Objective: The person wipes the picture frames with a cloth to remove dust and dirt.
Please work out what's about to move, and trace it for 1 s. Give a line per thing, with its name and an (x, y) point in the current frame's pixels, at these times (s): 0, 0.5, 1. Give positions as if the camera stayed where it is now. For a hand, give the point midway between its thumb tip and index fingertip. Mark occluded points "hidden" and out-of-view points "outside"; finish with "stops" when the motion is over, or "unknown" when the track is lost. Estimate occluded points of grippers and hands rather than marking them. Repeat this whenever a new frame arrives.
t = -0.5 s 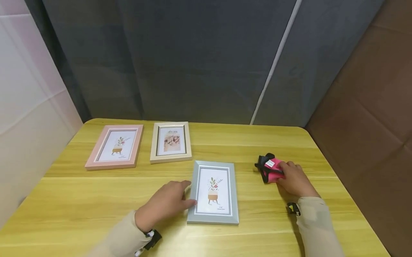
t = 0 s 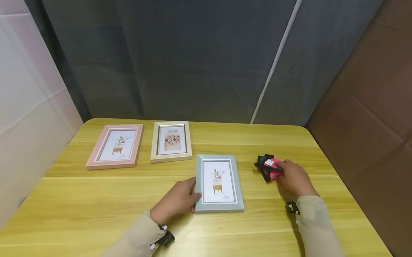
pink cloth with black trim: (271, 168) (235, 153) hidden
right hand: (266, 169) (231, 157) unknown

